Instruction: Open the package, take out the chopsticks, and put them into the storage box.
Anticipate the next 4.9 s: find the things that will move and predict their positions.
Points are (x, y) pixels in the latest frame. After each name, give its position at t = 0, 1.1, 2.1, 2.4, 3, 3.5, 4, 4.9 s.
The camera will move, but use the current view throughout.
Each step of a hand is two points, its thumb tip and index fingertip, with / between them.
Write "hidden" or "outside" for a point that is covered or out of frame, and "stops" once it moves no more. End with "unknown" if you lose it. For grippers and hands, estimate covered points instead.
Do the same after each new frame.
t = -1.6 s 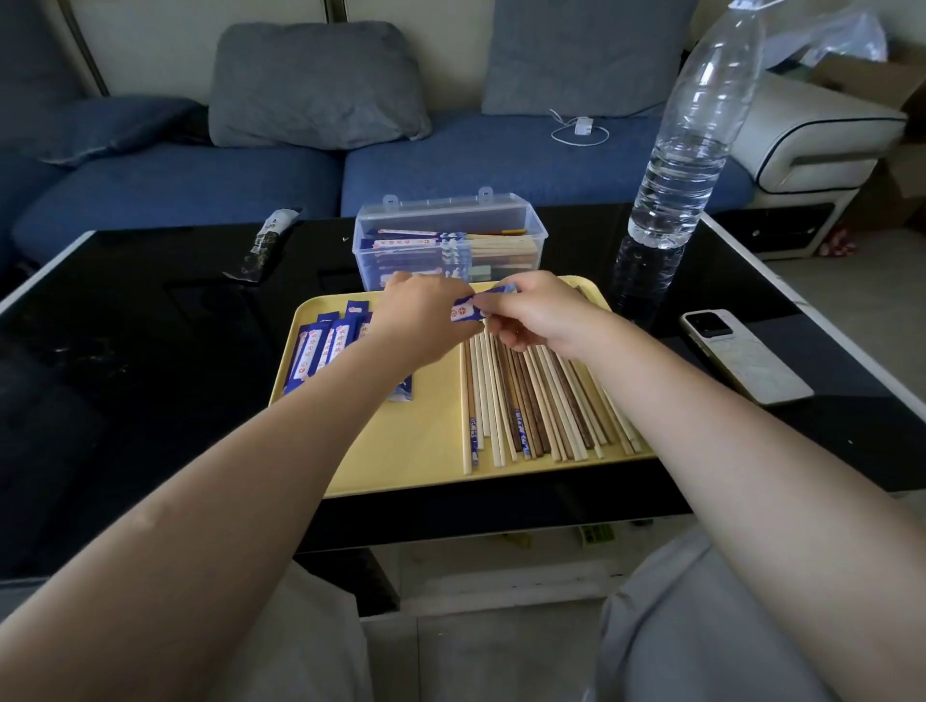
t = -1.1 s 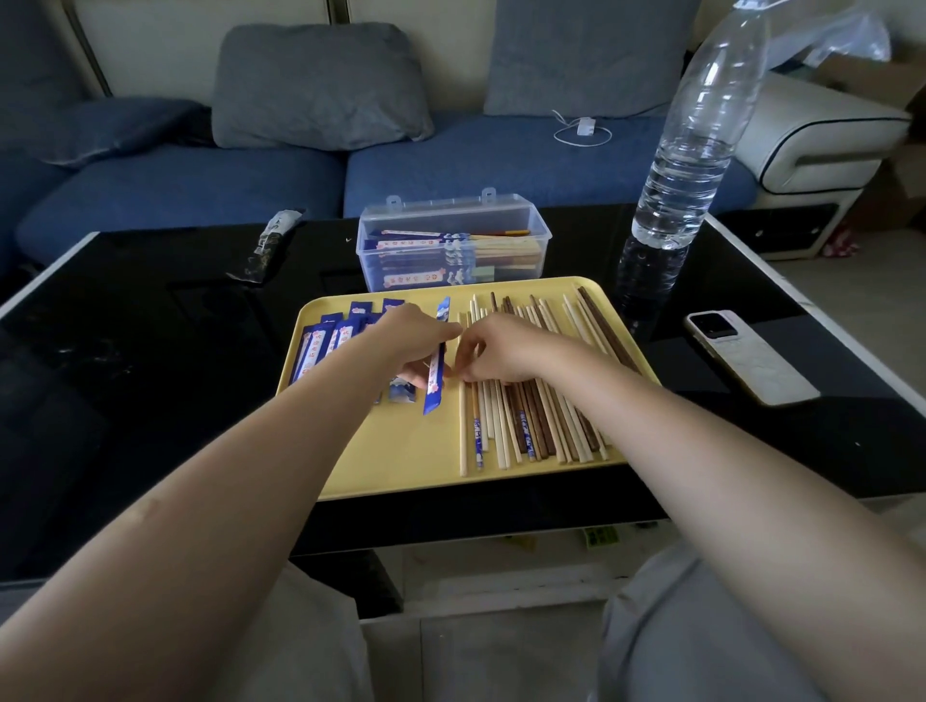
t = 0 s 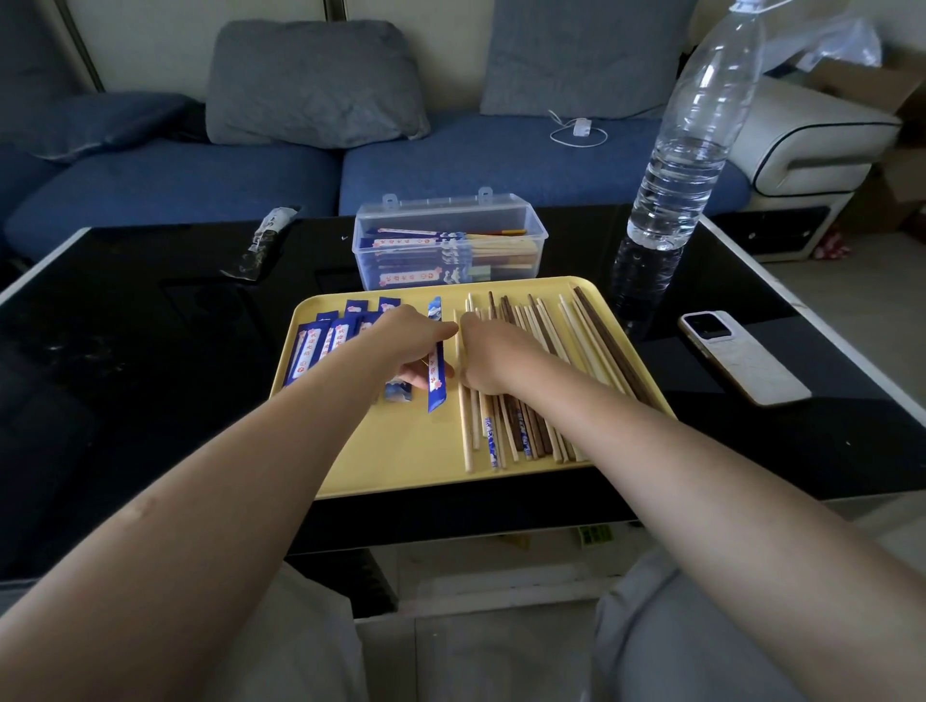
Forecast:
chopstick with blue patterned end: (483, 391) (563, 232) (495, 307) (462, 330) (443, 343) (447, 333) (446, 338) (464, 325)
chopstick with blue patterned end: (517, 401) (517, 401) (517, 401) (517, 401) (517, 401) (509, 387) (506, 350) (570, 241)
left hand: (458, 325)/(438, 349) (457, 350)/(455, 345) (495, 319)/(480, 341) (470, 319)/(462, 338) (453, 337)/(432, 344) (453, 331)/(434, 341) (456, 333)/(437, 343) (464, 334)/(466, 343)
right hand: (470, 368)/(464, 314) (559, 228)/(545, 239) (528, 267)/(515, 282) (510, 313)/(506, 329) (510, 353)/(511, 353) (507, 355)/(509, 349) (495, 317)/(497, 318) (583, 221)/(565, 238)

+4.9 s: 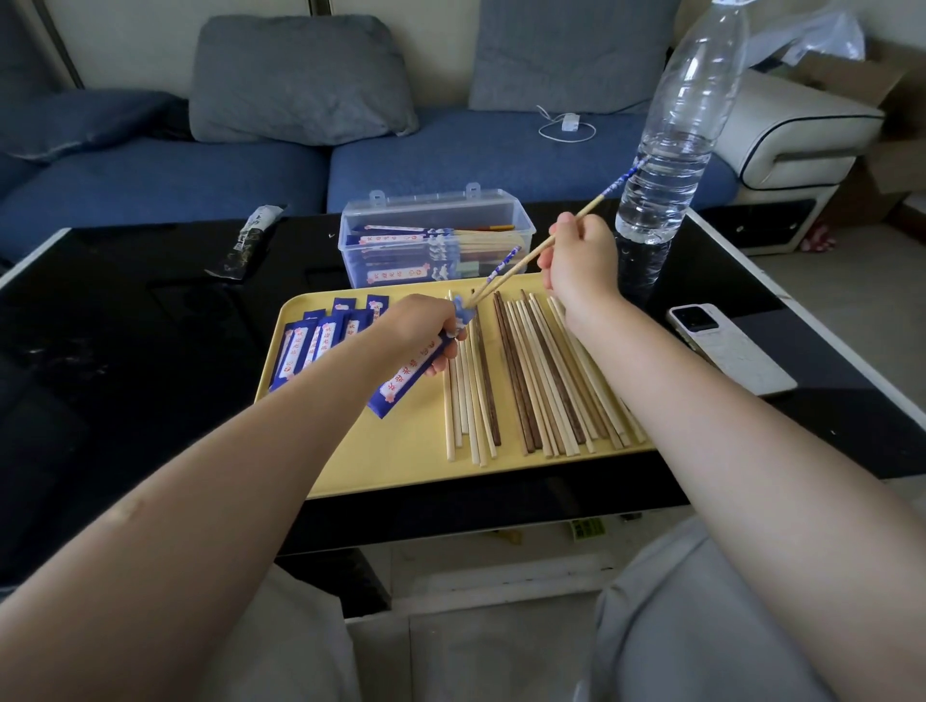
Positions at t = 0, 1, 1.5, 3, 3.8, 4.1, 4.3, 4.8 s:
blue paper chopstick sleeve: (418, 363) (417, 358) (431, 327) (401, 230) stops
chopstick with blue patterned end: (451, 321) (452, 313) (446, 305) (433, 227) (441, 228) stops
chopstick with blue patterned end: (554, 234) (468, 300) (449, 306) (436, 228) (444, 230) stops
blue paper chopstick sleeve: hidden hidden hidden (388, 360) (403, 361) (406, 335) (418, 275) (438, 304)
left hand: (452, 330)/(454, 339) (450, 314)/(455, 330) (438, 305)/(438, 322) (436, 248)/(411, 221) (415, 361)/(413, 335) (411, 332)/(399, 336) (421, 286)/(419, 304) (461, 312)/(441, 286)
right hand: (570, 215)/(552, 233) (495, 257)/(480, 279) (498, 253)/(488, 268) (458, 229)/(467, 244) (433, 310)/(436, 319) (446, 330)/(440, 333) (426, 341)/(427, 297) (464, 294)/(460, 307)

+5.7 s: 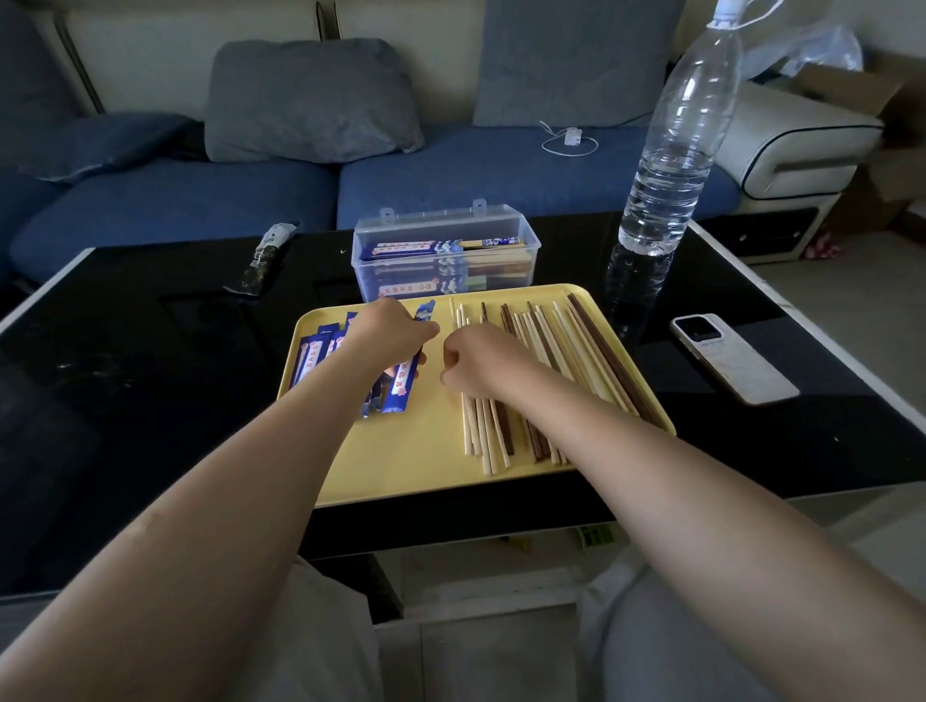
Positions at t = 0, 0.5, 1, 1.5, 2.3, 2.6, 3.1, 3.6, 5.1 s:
blue paper chopstick sleeve: (408, 362) (410, 375) (419, 382) (455, 368) (432, 384) (430, 386) (432, 383) (432, 382) (442, 390)
plain bamboo chopstick: (466, 388) (492, 248) (570, 242) (496, 321) (447, 356) (448, 353) (449, 351) (449, 351) (465, 346)
plain bamboo chopstick: hidden hidden hidden hidden (537, 390) (529, 398) (531, 399) (524, 378) (561, 254)
left hand: (435, 323)/(416, 344) (451, 347)/(447, 357) (466, 365)/(465, 367) (497, 338)/(495, 339) (463, 350)/(431, 355) (463, 347)/(436, 354) (467, 347)/(440, 352) (465, 344)/(439, 350) (473, 348)/(474, 352)
right hand: (449, 367)/(450, 366) (489, 258)/(489, 269) (573, 227)/(554, 249) (519, 269)/(507, 303) (531, 357)/(533, 360) (519, 365)/(527, 371) (513, 363)/(519, 363) (505, 355)/(524, 355) (558, 250)/(534, 266)

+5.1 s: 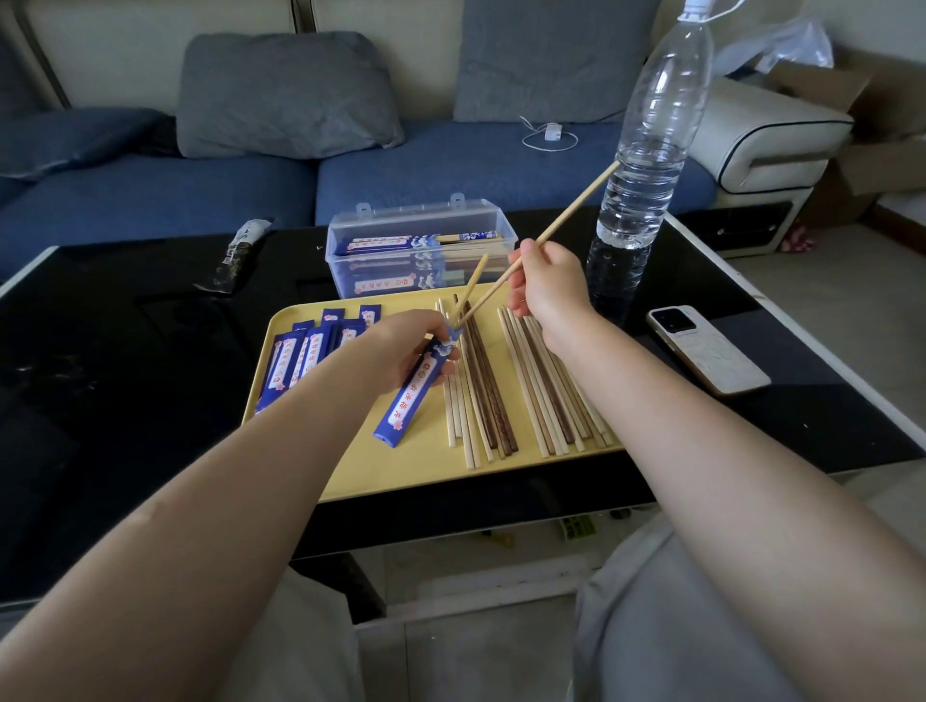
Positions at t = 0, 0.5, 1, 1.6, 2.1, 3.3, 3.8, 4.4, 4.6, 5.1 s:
blue paper chopstick sleeve: (418, 385) (435, 376) (442, 364) (438, 368) (434, 357) (390, 244) stops
plain bamboo chopstick: (441, 340) (462, 330) (464, 327) (464, 329) (464, 321) (425, 238) stops
plain bamboo chopstick: (535, 246) (509, 281) (478, 314) (470, 327) (470, 322) (428, 242) stops
blue paper chopstick sleeve: hidden hidden hidden hidden hidden (370, 366) (370, 366) (385, 353) (410, 336) (429, 297)
left hand: (450, 342)/(451, 346) (469, 334)/(472, 337) (473, 318)/(475, 320) (473, 323)/(474, 322) (471, 318)/(473, 319) (431, 279)/(409, 237) (392, 288)/(389, 292) (389, 354)/(386, 348) (412, 327)/(411, 343) (431, 304)/(424, 290)
right hand: (533, 242)/(509, 259) (519, 258)/(502, 280) (506, 269)/(494, 288) (494, 277)/(486, 294) (499, 269)/(494, 293) (488, 220)/(491, 224) (449, 245)/(443, 248) (468, 311)/(456, 324) (452, 320)/(440, 328) (463, 289)/(460, 304)

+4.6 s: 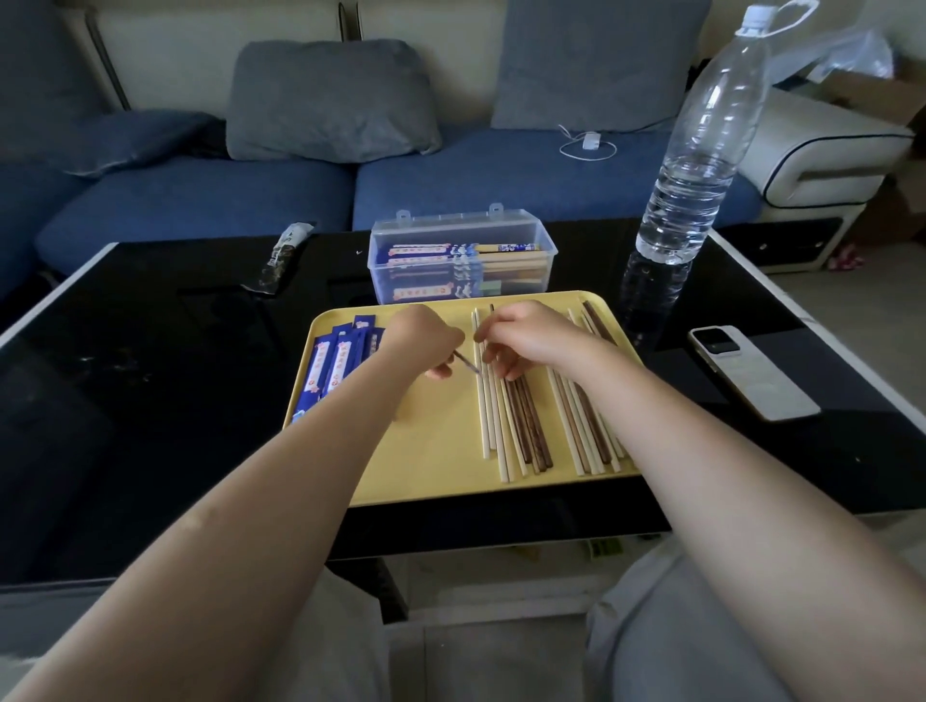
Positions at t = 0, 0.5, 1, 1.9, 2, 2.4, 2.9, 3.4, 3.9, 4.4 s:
blue paper chopstick sleeve: (446, 344) (467, 308) (449, 361) (423, 379) (423, 380) (429, 379) (431, 372) (463, 370) (466, 369) (457, 389)
plain bamboo chopstick: hidden (493, 403) (493, 403) (503, 403) (503, 372) (503, 317) (569, 241) (507, 300) (488, 330) (461, 354)
left hand: (449, 337)/(448, 353) (470, 315)/(463, 300) (461, 316)/(462, 330) (463, 354)/(455, 366) (463, 354)/(455, 366) (474, 352)/(458, 358) (478, 361)/(458, 371) (516, 321)/(504, 349) (495, 325)/(494, 334) (469, 337)/(448, 347)
right hand: (490, 332)/(477, 339) (503, 302)/(498, 317) (501, 313)/(491, 332) (486, 371)/(496, 367) (489, 364)/(506, 364) (513, 320)/(494, 316) (575, 229)/(551, 248) (516, 280)/(493, 290) (515, 277)/(502, 299) (479, 385)/(504, 371)

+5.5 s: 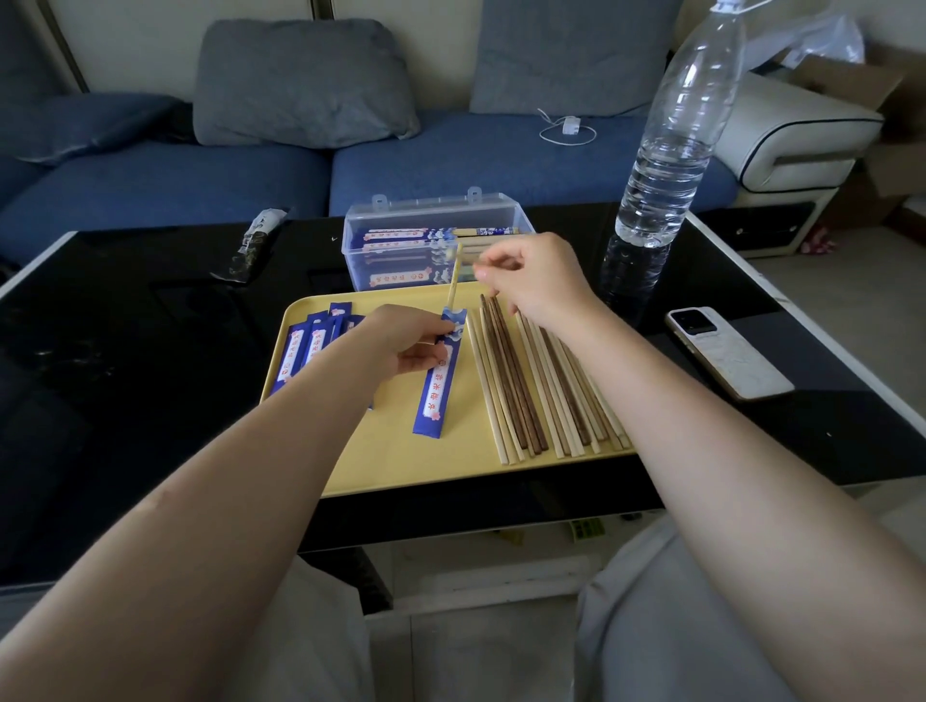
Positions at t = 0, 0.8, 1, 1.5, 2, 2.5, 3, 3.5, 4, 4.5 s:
blue paper chopstick sleeve: (440, 375) (432, 380) (432, 379) (449, 365) (442, 361) (438, 287) (392, 204) (410, 235) stops
plain bamboo chopstick: (446, 336) (450, 344) (452, 343) (471, 327) (462, 317) (474, 273) (435, 198) (443, 226) stops
plain bamboo chopstick: (495, 284) (546, 227) (542, 233) (487, 309) (466, 318) (478, 274) (438, 198) (446, 230) stops
blue paper chopstick sleeve: hidden hidden hidden hidden hidden hidden (367, 376) (367, 376) (367, 376) (401, 355)
left hand: (453, 325)/(441, 334) (456, 329)/(440, 336) (458, 331)/(449, 335) (478, 321)/(475, 321) (465, 312)/(462, 312) (452, 286)/(459, 270) (394, 227)/(412, 216) (455, 271)/(435, 240) (381, 323)/(375, 318) (406, 311)/(400, 292)
right hand: (480, 268)/(475, 266) (563, 208)/(546, 222) (560, 213)/(542, 226) (503, 275)/(489, 282) (477, 289)/(464, 295) (486, 272)/(485, 276) (499, 215)/(493, 220) (485, 272)/(484, 232) (481, 263)/(475, 264) (486, 287)/(479, 294)

